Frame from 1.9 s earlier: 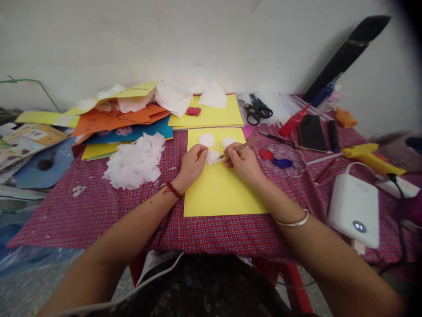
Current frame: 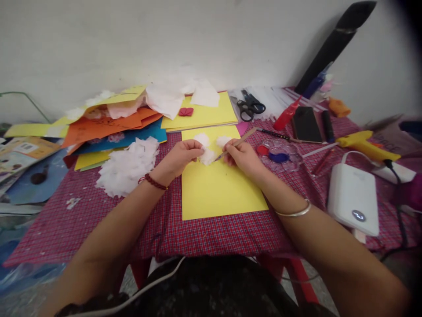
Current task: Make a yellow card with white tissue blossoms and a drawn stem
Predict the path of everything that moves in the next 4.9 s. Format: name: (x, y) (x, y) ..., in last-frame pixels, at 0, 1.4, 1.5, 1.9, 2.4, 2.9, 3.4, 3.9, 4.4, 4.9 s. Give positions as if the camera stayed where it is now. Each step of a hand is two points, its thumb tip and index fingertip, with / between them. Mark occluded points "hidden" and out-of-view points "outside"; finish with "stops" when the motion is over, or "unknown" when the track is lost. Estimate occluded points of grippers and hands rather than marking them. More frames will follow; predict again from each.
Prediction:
wooden-handled craft brush: (235, 144) (240, 145) (241, 144) (240, 143) (236, 147) (236, 147) (245, 144) stops
small white tissue piece: (207, 156) (215, 157) (218, 158) (218, 162) (213, 157) (214, 159) hidden hidden hidden hidden
left hand: (205, 153)/(203, 152) (199, 151)/(200, 153) (186, 143)/(188, 144) (153, 169)/(154, 172) (200, 154)/(203, 157) (214, 160)/(215, 157) (211, 156)/(213, 145) (146, 181)/(148, 182) (140, 184)/(146, 183) (175, 160)/(170, 164)
right hand: (224, 146)/(224, 151) (225, 142)/(228, 149) (231, 138)/(232, 148) (232, 140)/(233, 148) (220, 147)/(222, 154) (218, 149)/(220, 154) (238, 139)/(235, 146) (235, 144)/(231, 148) (233, 144)/(231, 149) (232, 141)/(233, 149)

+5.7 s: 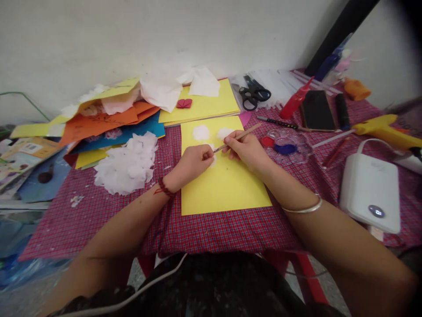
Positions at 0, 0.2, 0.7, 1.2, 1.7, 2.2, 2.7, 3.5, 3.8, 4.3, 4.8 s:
small white tissue piece: hidden hidden hidden hidden hidden (190, 166) (208, 163) (211, 153) hidden hidden hidden
left hand: (212, 159)/(210, 162) (208, 155)/(210, 158) (207, 151)/(209, 153) (181, 139)/(183, 138) (153, 184)/(146, 180) (191, 164)/(187, 165) (208, 160)/(211, 162) (207, 151)/(209, 153) (203, 147)/(205, 147) (129, 189)/(132, 188) (128, 178)/(129, 182)
right hand: (221, 138)/(228, 142) (229, 132)/(232, 141) (222, 139)/(227, 146) (237, 130)/(238, 140) (226, 137)/(228, 145) (220, 139)/(225, 147) (220, 136)/(227, 144) (223, 137)/(227, 146) (224, 135)/(229, 145) (228, 137)/(227, 144) (223, 140)/(226, 147)

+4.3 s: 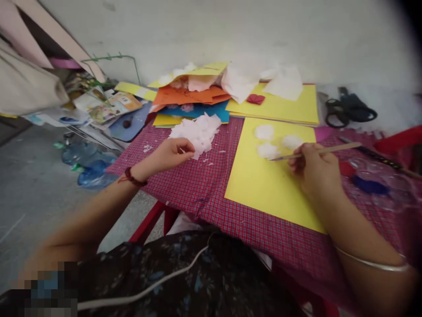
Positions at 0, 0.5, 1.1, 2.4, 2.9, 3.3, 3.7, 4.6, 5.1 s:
wooden-handled craft brush: (316, 152) (316, 151) (311, 150) (324, 150) (312, 152) (317, 152) (303, 153) (314, 151) (297, 159)
small white tissue piece: hidden (187, 148) (265, 158) hidden hidden hidden hidden hidden hidden
small white tissue piece: hidden hidden hidden hidden hidden (188, 151) (255, 131) (268, 156) (268, 152)
left hand: (193, 154)/(194, 155) (197, 145)/(195, 148) (259, 162)/(259, 163) (254, 131)/(255, 134) (189, 164)/(197, 158) (184, 149)/(185, 153) (253, 128)/(251, 133) (263, 152)/(267, 154) (267, 141)/(265, 145)
right hand: (302, 143)/(298, 150) (297, 144)/(296, 153) (295, 140)/(295, 150) (315, 137)/(307, 151) (297, 142)/(296, 153) (296, 143)/(296, 153) (292, 142)/(289, 154) (304, 139)/(298, 153) (282, 154)/(279, 159)

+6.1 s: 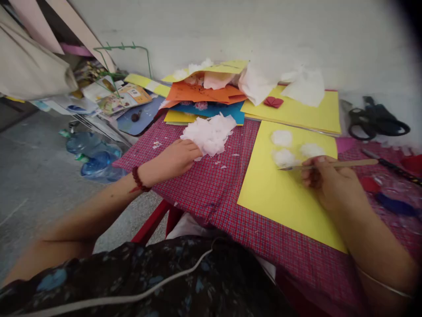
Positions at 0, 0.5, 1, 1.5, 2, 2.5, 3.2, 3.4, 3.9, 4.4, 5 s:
wooden-handled craft brush: (328, 166) (328, 165) (336, 165) (335, 164) (338, 165) (312, 174) (337, 166) (335, 165) (334, 165) stops
small white tissue piece: hidden hidden (270, 160) (282, 162) (287, 161) (286, 160) hidden hidden hidden hidden hidden
small white tissue piece: hidden hidden hidden hidden hidden hidden hidden hidden hidden (265, 157) (287, 165)
left hand: (194, 161)/(203, 161) (197, 155)/(198, 155) (272, 157)/(271, 158) (274, 164)/(275, 165) (276, 160)/(280, 163) (272, 157)/(280, 158) (208, 151)/(208, 152) (197, 157)/(203, 153) (211, 146)/(213, 148) (266, 157)/(266, 150) (283, 164)/(283, 165)
right hand: (310, 156)/(307, 165) (309, 157)/(305, 165) (321, 154)/(317, 166) (316, 154)/(315, 162) (329, 153)/(320, 164) (297, 168)/(293, 171) (317, 157)/(316, 163) (316, 158)/(314, 164) (314, 157)/(311, 164) (322, 153)/(314, 164) (318, 151)/(316, 160)

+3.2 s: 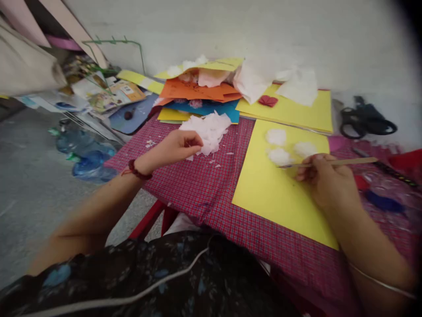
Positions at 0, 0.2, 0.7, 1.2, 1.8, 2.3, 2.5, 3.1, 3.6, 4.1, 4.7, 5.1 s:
wooden-handled craft brush: (328, 164) (327, 163) (325, 163) (326, 162) (325, 160) (331, 162) (325, 162) (343, 162) (349, 159) (350, 158) (356, 161) (344, 163)
small white tissue piece: hidden hidden hidden (258, 156) (280, 163) (282, 160) (283, 159) hidden hidden hidden hidden hidden
left hand: (201, 150)/(201, 151) (190, 156)/(196, 152) (205, 144)/(206, 147) (259, 155)/(259, 149) (276, 162)/(276, 164) (273, 160)/(274, 162) (274, 159)/(276, 161) (267, 136)/(267, 141) (268, 155)/(284, 152) (266, 149)/(273, 150) (266, 145)/(276, 146) (241, 184)/(229, 183)
right hand: (309, 156)/(308, 161) (308, 156)/(306, 162) (306, 155)/(303, 162) (314, 151)/(306, 163) (310, 149)/(309, 159) (318, 148)/(311, 161) (312, 150)/(306, 162) (340, 146)/(326, 161) (346, 144)/(329, 158) (341, 144)/(323, 159) (343, 147)/(332, 159) (329, 151)/(321, 161)

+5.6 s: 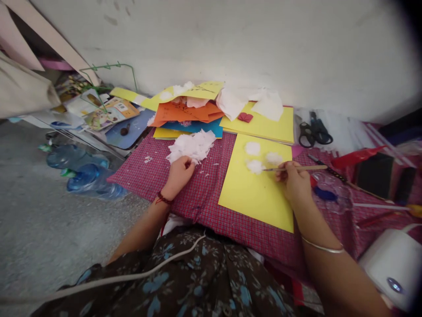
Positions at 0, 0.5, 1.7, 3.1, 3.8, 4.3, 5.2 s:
wooden-handled craft brush: (294, 168) (284, 170) stops
small white tissue piece: (194, 162) (243, 159) (256, 166) hidden hidden hidden hidden
small white tissue piece: hidden hidden hidden hidden (247, 163) (255, 166) (256, 165)
left hand: (192, 164)/(191, 168) (245, 163)/(241, 159) (248, 171)/(252, 168) (191, 166)/(198, 160) (247, 161)/(245, 159) (248, 169)/(250, 170) (248, 169)/(252, 168)
right hand: (284, 160)/(281, 166) (282, 161)/(275, 169) (278, 161)/(273, 169) (284, 161)/(280, 168) stops

